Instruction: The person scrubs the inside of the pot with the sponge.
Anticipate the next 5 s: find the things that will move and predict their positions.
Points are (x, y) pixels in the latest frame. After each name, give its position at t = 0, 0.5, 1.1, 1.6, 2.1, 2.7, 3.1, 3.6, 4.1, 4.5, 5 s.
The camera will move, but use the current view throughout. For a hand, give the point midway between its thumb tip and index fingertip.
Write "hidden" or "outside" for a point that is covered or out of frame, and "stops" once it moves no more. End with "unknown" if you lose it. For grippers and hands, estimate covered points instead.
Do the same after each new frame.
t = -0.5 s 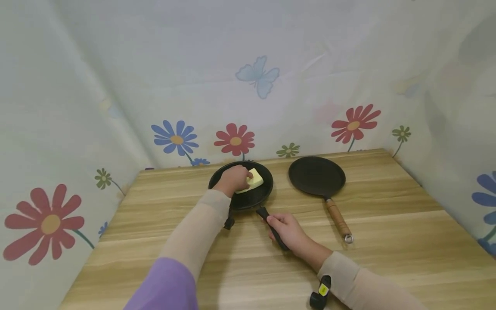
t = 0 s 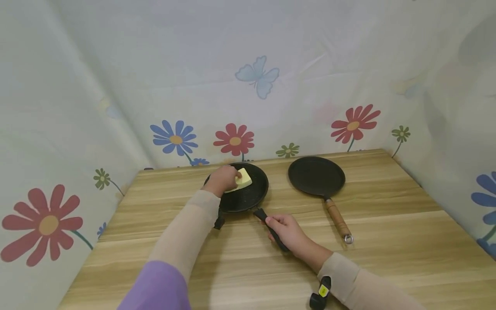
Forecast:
yellow sponge: (241, 179) (241, 180) (256, 188) (250, 196) (239, 195) (235, 187) (237, 181) (244, 179) (256, 183) (256, 181) (232, 153)
black frying pan with black handle: (236, 188) (237, 188) (240, 187) (240, 185) (240, 186) (241, 186) (241, 186) (238, 188) (240, 186) (240, 185) (261, 166)
left hand: (236, 180) (236, 181) (250, 191) (242, 200) (232, 197) (227, 190) (228, 183) (237, 179) (248, 186) (247, 183) (226, 159)
right hand: (259, 220) (257, 221) (254, 221) (256, 218) (256, 218) (255, 220) (256, 224) (256, 225) (255, 220) (254, 221) (272, 204)

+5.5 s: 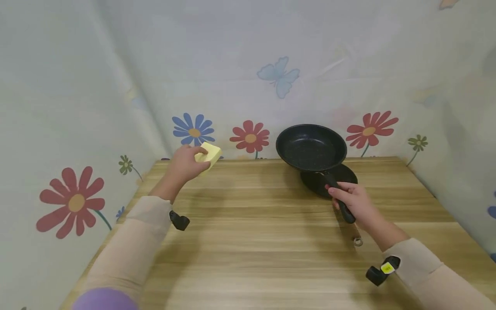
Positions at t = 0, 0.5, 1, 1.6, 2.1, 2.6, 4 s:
yellow sponge: (208, 155) (174, 174) (161, 184) (161, 188) (162, 188) (166, 186) (196, 178)
black frying pan with black handle: (312, 149) (352, 149) (382, 154) (388, 165) (389, 171) stops
left hand: (203, 158) (169, 174) (158, 183) (158, 187) (158, 187) (164, 186) (193, 179)
right hand: (319, 189) (361, 191) (392, 196) (398, 202) (399, 204) (399, 205) (402, 207)

